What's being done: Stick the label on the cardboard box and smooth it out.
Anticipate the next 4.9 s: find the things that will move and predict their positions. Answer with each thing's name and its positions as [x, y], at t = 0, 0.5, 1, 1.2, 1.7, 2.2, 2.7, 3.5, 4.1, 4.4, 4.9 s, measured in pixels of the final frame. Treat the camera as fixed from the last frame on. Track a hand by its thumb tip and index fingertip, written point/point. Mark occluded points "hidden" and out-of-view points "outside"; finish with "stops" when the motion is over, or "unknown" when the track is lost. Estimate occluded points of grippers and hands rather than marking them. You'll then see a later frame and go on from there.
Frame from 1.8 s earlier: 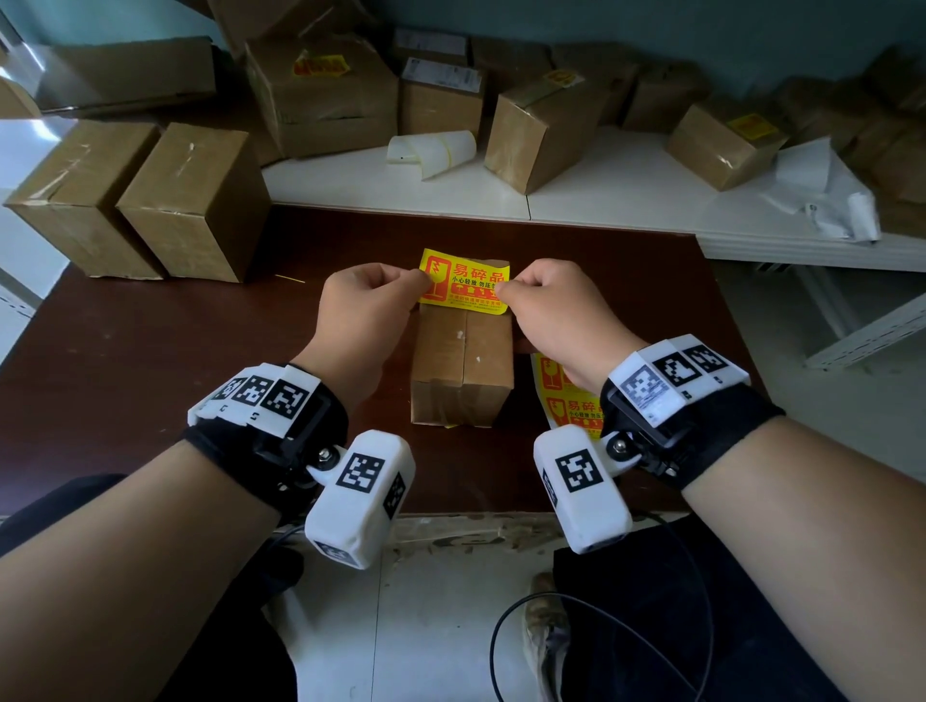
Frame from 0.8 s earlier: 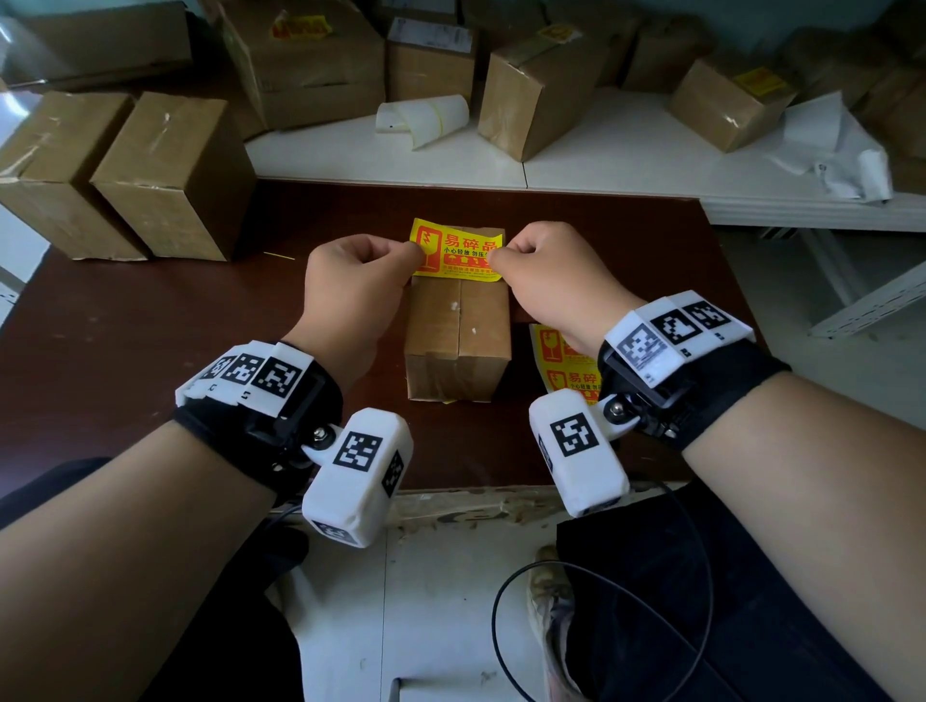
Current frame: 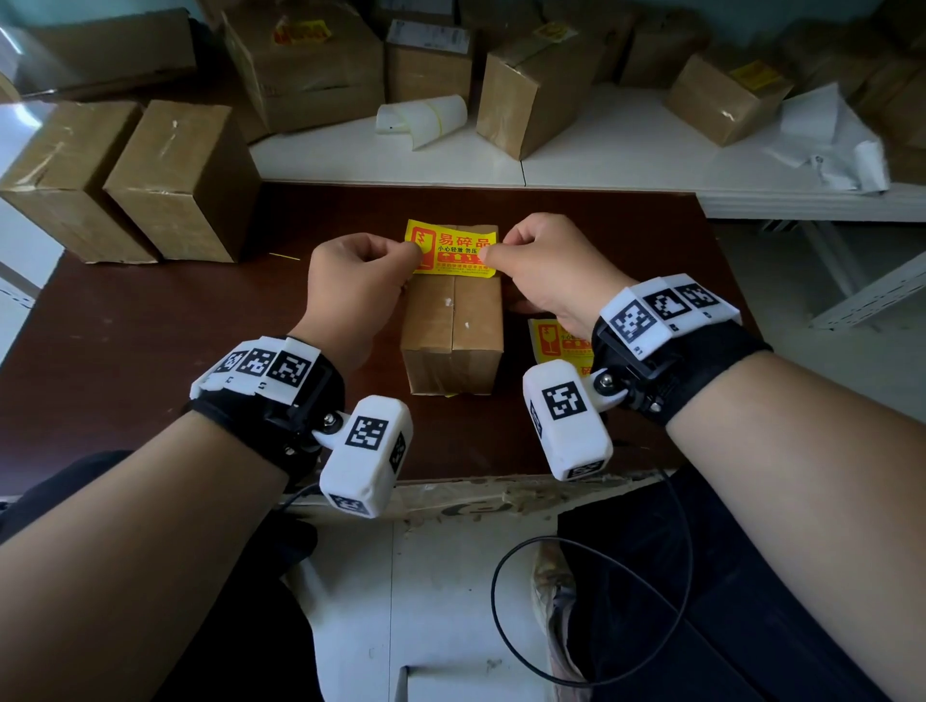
yellow fragile label: [451, 249] [455, 250] [444, 220] [429, 221] [450, 216] [492, 215] [449, 228] [402, 240] [436, 249] [423, 247] [420, 247]
small taped cardboard box: [453, 320] [453, 320] [456, 262] [446, 255] [459, 246] [495, 252] [456, 264] [419, 278] [435, 289] [424, 284] [421, 288]
left hand: [419, 249]/[414, 266] [425, 247]/[412, 266] [427, 217]/[416, 220] [402, 199]/[403, 214] [401, 205]/[401, 206] [443, 257]/[433, 209] [398, 221]/[412, 221] [313, 182]/[390, 222] [344, 210]/[389, 226] [338, 178]/[412, 222] [337, 204]/[387, 216]
right hand: [483, 250]/[499, 259] [484, 256]/[486, 271] [486, 223]/[494, 171] [475, 212]/[476, 138] [482, 152]/[489, 153] [548, 148]/[531, 210] [496, 203]/[484, 189] [432, 198]/[448, 187] [432, 214]/[463, 188] [416, 220]/[455, 178] [393, 236]/[443, 181]

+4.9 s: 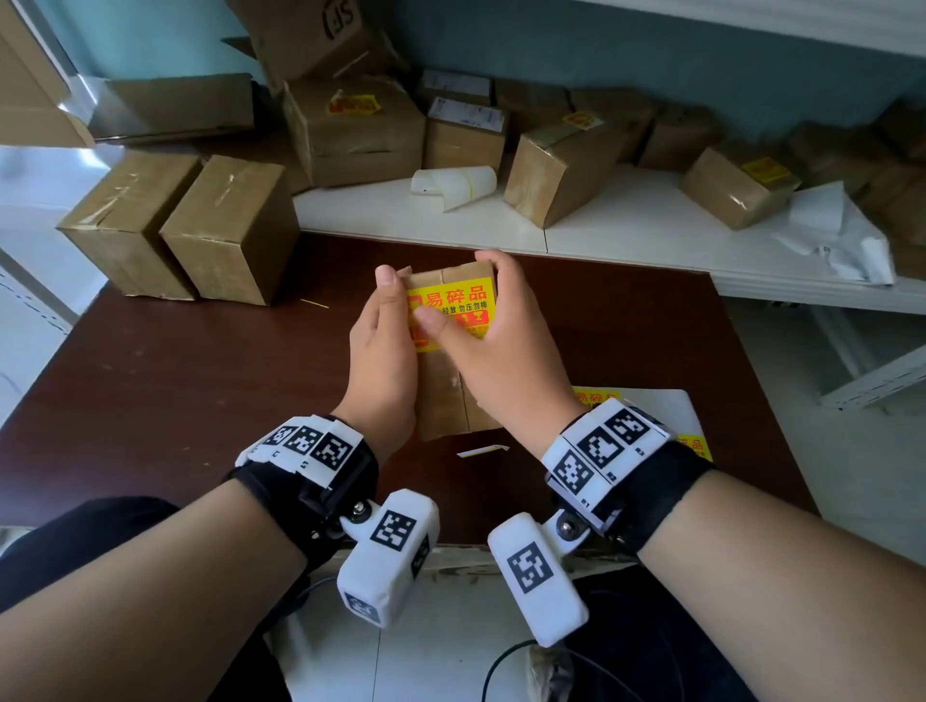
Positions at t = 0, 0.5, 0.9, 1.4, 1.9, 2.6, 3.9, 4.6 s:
yellow fragile label: [451, 313] [464, 308] [486, 333] [481, 333] [483, 336] [486, 336] [477, 335] [459, 322]
small taped cardboard box: [451, 355] [466, 350] [481, 368] [475, 370] [480, 374] [487, 380] [483, 375] [468, 365]
left hand: [378, 268]/[421, 280] [398, 277]/[418, 267] [438, 283]/[446, 271] [436, 284]/[451, 278] [427, 290]/[433, 275] [433, 300]/[431, 276] [413, 302]/[429, 288] [399, 292]/[439, 307]
right hand: [429, 303]/[478, 254] [443, 303]/[486, 257] [511, 303]/[510, 291] [484, 338]/[500, 297] [485, 381]/[493, 286] [451, 366]/[493, 291] [519, 283]/[498, 279] [481, 308]/[470, 314]

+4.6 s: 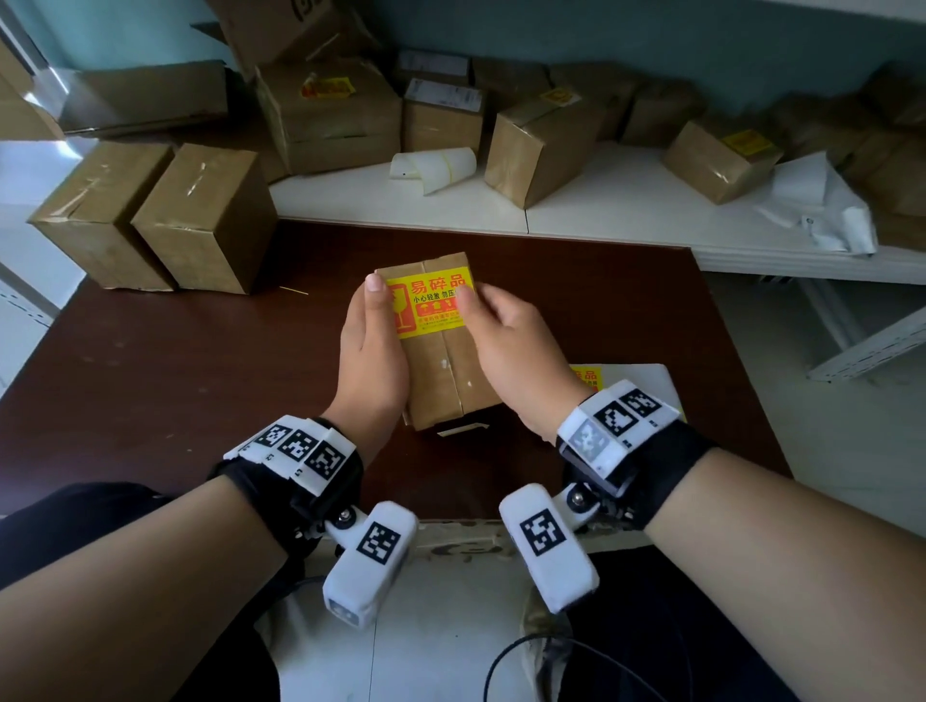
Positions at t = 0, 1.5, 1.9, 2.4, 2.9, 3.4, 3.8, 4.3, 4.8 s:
yellow fragile label: [431, 301] [447, 313] [442, 306] [436, 288] [436, 276] [450, 273] [452, 277] [453, 280] [476, 265]
small taped cardboard box: [441, 343] [454, 356] [449, 346] [444, 331] [441, 319] [454, 314] [457, 318] [459, 321] [479, 308]
left hand: [367, 272]/[412, 287] [371, 279]/[405, 271] [371, 272]/[420, 280] [405, 266]/[431, 270] [404, 252]/[427, 268] [408, 249]/[436, 276] [414, 252]/[442, 282] [405, 244]/[439, 279] [427, 292]/[436, 276]
right hand: [451, 286]/[444, 294] [409, 314]/[454, 295] [419, 311]/[450, 299] [426, 317]/[440, 279] [399, 336]/[450, 248] [422, 330]/[471, 241] [421, 334]/[466, 249] [427, 337]/[466, 251] [446, 323]/[473, 261]

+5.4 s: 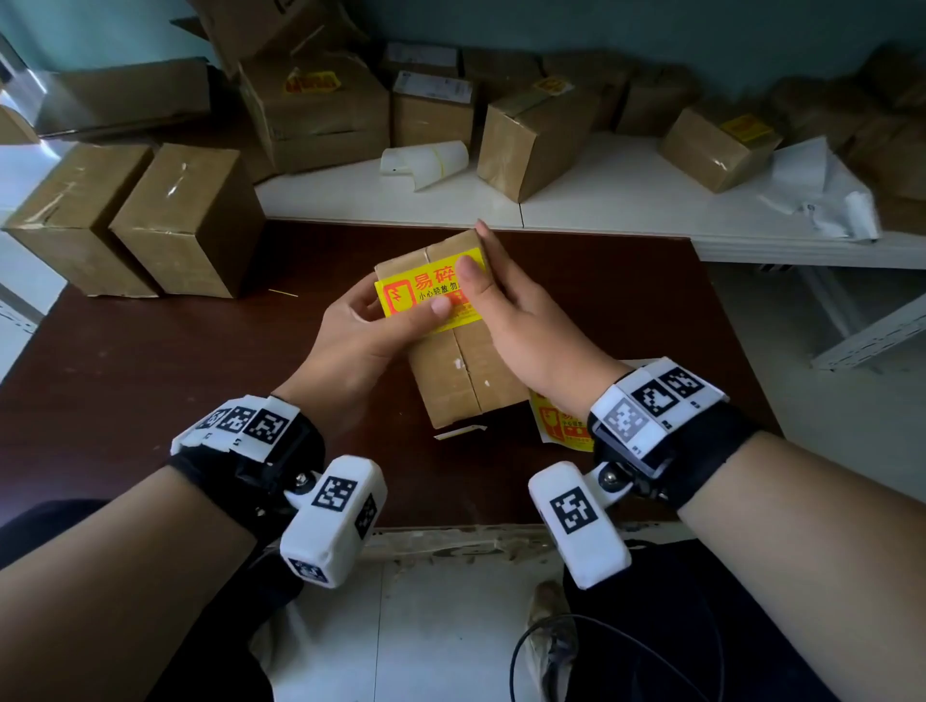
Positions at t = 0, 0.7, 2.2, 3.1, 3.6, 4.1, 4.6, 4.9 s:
yellow fragile label: [433, 292] [453, 310] [431, 272] [430, 239] [428, 239] [416, 261] [408, 255] [478, 167]
small taped cardboard box: [453, 333] [459, 347] [438, 308] [435, 281] [421, 279] [412, 317] [408, 313] [475, 230]
left hand: [447, 313]/[431, 286] [474, 375]/[399, 265] [410, 271]/[421, 269] [409, 265]/[397, 237] [364, 231]/[388, 243] [380, 265]/[389, 277] [345, 268]/[385, 286] [436, 186]/[473, 204]
right hand: [461, 255]/[477, 216] [429, 290]/[472, 243] [467, 256]/[465, 237] [446, 270]/[445, 245] [475, 248]/[456, 285] [431, 321]/[424, 313] [436, 273]/[423, 303] [514, 171]/[486, 202]

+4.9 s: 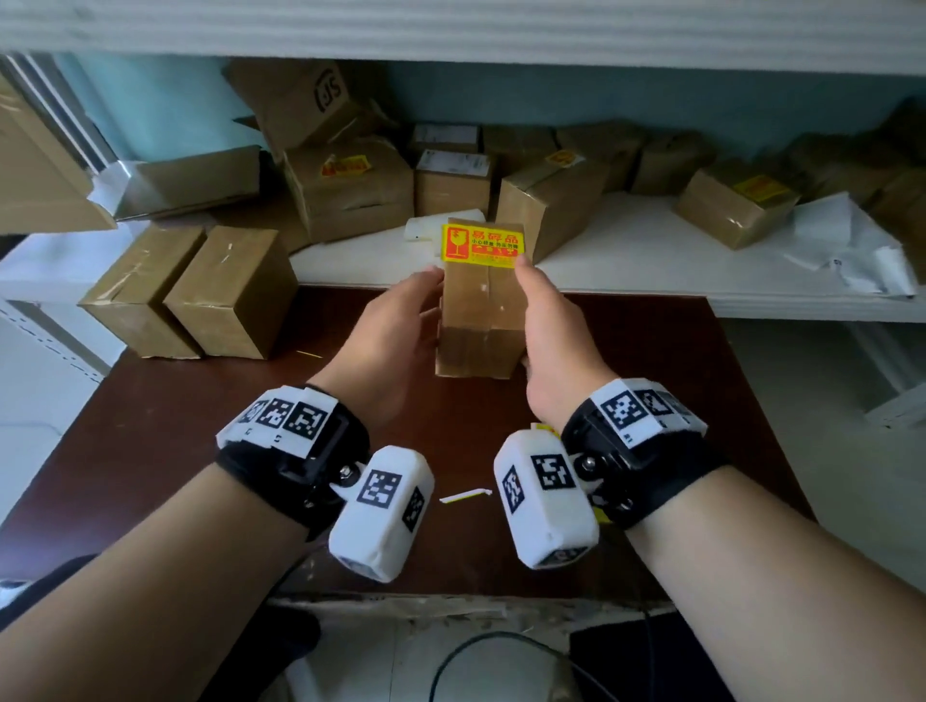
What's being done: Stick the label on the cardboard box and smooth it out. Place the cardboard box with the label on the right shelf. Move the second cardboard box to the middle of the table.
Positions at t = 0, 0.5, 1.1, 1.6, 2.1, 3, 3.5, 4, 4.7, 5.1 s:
yellow fragile label: [483, 245] [623, 210] [636, 244] stops
small taped cardboard box: [482, 301] [614, 262] [635, 291] stops
small taped cardboard box: [233, 291] [233, 291] [233, 291] [233, 291] [233, 291] [233, 291] [255, 290] [277, 304] [327, 293] [402, 357]
left hand: [440, 268]/[477, 280] [611, 212]/[604, 233] [600, 244]/[578, 263] [369, 303]/[389, 299] [287, 334]/[301, 331] [201, 299]/[198, 289] [229, 298]/[241, 308] [218, 276]/[234, 300] [269, 267]/[277, 323] [358, 354]/[381, 348]
right hand: [512, 253]/[490, 278] [674, 210]/[628, 260] [720, 254]/[705, 285] [598, 234]/[549, 257] [418, 280]/[402, 307] [248, 251]/[269, 271] [277, 280]/[291, 284] [282, 272]/[276, 289] [356, 262]/[366, 280] [420, 279]/[429, 321]

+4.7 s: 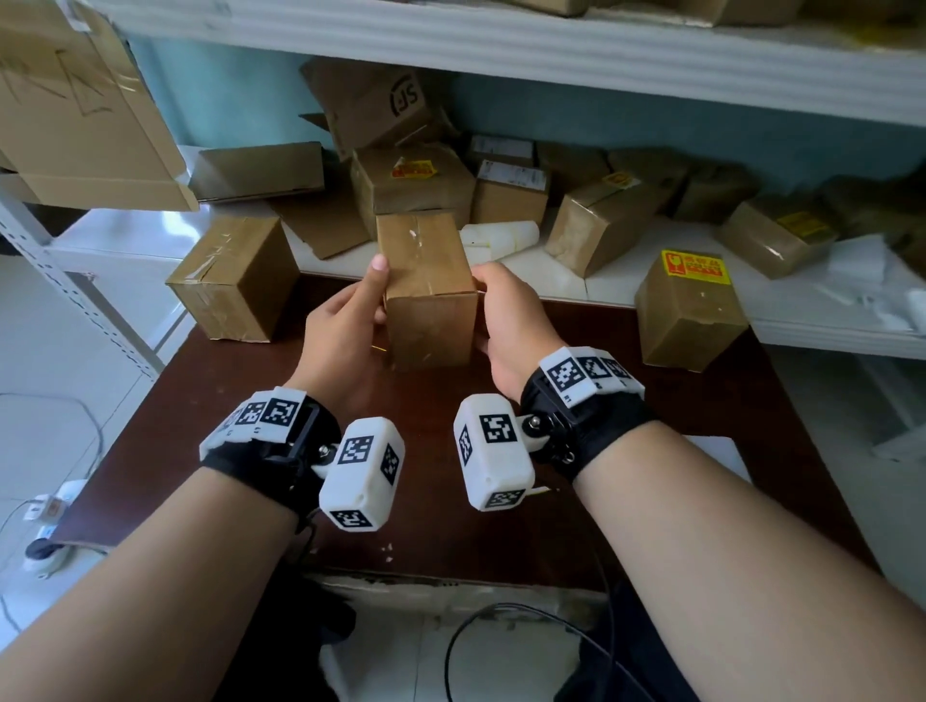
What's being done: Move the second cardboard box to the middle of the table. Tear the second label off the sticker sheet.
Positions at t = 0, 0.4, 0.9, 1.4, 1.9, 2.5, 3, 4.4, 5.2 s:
small taped cardboard box: [427, 290] [513, 355] [515, 411] [529, 413] stops
sheet of yellow stickers: [716, 456] [716, 456] [716, 456] [716, 456] [716, 456] [716, 456] [716, 456] [615, 464] [616, 437]
left hand: [383, 260]/[388, 314] [478, 348]/[494, 345] [498, 384]/[501, 410] [442, 350]/[439, 363] [428, 363]/[439, 367] [592, 450]/[623, 470] [607, 506]/[631, 497] [616, 468]/[638, 446] [653, 495]/[623, 403]
right hand: [462, 262]/[455, 280] [554, 283]/[522, 324] [542, 326]/[508, 363] [663, 297]/[629, 313] [613, 328]/[592, 346] [701, 418]/[680, 415] [698, 465]/[672, 463] [650, 519]/[646, 468] [688, 487]/[678, 464]

